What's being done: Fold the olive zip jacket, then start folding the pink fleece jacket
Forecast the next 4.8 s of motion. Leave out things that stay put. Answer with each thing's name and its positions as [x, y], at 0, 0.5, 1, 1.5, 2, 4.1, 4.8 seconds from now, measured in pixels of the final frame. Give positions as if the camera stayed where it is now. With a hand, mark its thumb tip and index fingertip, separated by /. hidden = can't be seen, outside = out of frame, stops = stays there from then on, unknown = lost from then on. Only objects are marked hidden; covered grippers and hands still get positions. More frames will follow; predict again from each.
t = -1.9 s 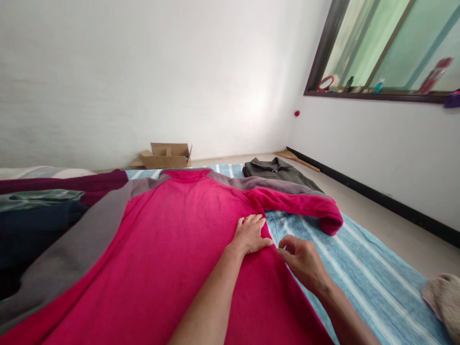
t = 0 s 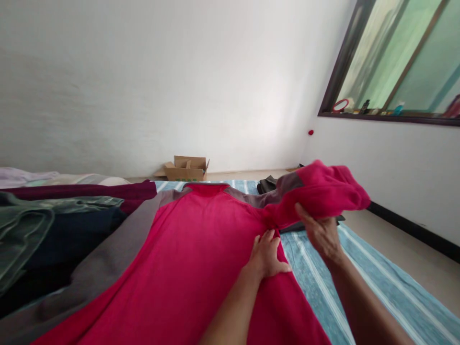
pink and gray fleece jacket: [205, 264] [196, 266] [192, 271] [185, 281] [187, 297] [173, 309] [183, 295]
left hand: [293, 269]/[282, 239] [268, 251]/[265, 237] [202, 287]/[212, 287] [229, 308]/[230, 293] [245, 231]/[248, 223] [196, 271]/[192, 275] [227, 244]/[220, 245]
right hand: [297, 208]/[295, 200] [234, 270]/[221, 255] [245, 264]/[239, 255] [276, 292]/[274, 267] [316, 338]/[319, 344] outside outside

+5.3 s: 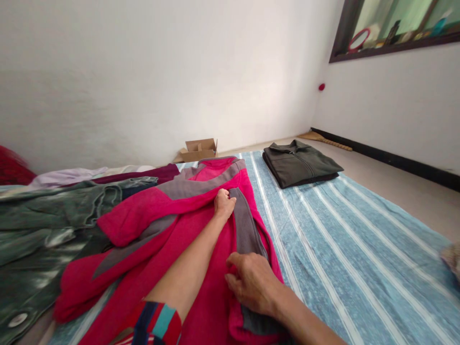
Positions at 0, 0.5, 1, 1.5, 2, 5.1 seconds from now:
pink and gray fleece jacket: [207, 232] [205, 236] [199, 236] [192, 243] [190, 248] [210, 206]
left hand: [235, 201]/[231, 196] [235, 204]/[234, 192] [244, 234]/[250, 223] [233, 294]/[229, 273] [256, 340]/[256, 311] [241, 160]/[240, 158]
right hand: [232, 278]/[230, 278] [234, 274]/[241, 242] [257, 247]/[248, 243] [247, 243]/[247, 230] [242, 243]/[248, 237] [220, 230]/[225, 215]

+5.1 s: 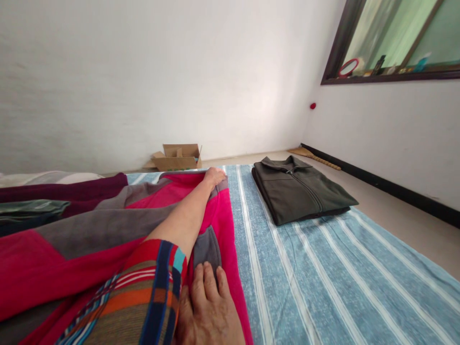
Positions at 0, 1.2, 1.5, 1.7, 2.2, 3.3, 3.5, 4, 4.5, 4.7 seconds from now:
pink and gray fleece jacket: [162, 259] [158, 263] [157, 264] [156, 266] [155, 267] [131, 296] [131, 301] [117, 315] [121, 314] [120, 313]
left hand: [226, 177]/[225, 175] [234, 197]/[230, 186] [236, 197]/[230, 185] [235, 196]/[230, 185] [236, 195]/[230, 185] [225, 229]/[227, 219] [223, 243]/[227, 229] [188, 259]/[190, 256] [198, 250]/[196, 247] [206, 246]/[207, 239]
right hand: [161, 337]/[182, 284] outside/[181, 290] outside/[182, 290] outside/[181, 292] outside/[181, 292] outside/[176, 300] outside/[177, 298] outside/[177, 294] outside/[175, 290] outside/[174, 290]

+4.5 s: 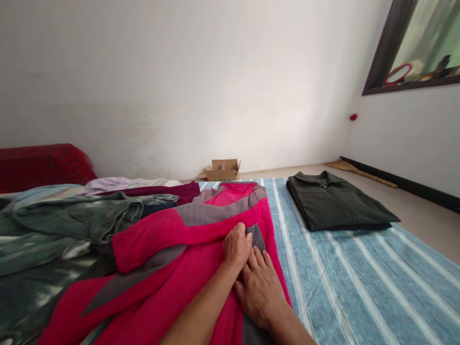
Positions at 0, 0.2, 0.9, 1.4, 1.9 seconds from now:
left hand: [249, 233]/[247, 231] [255, 231]/[255, 226] stops

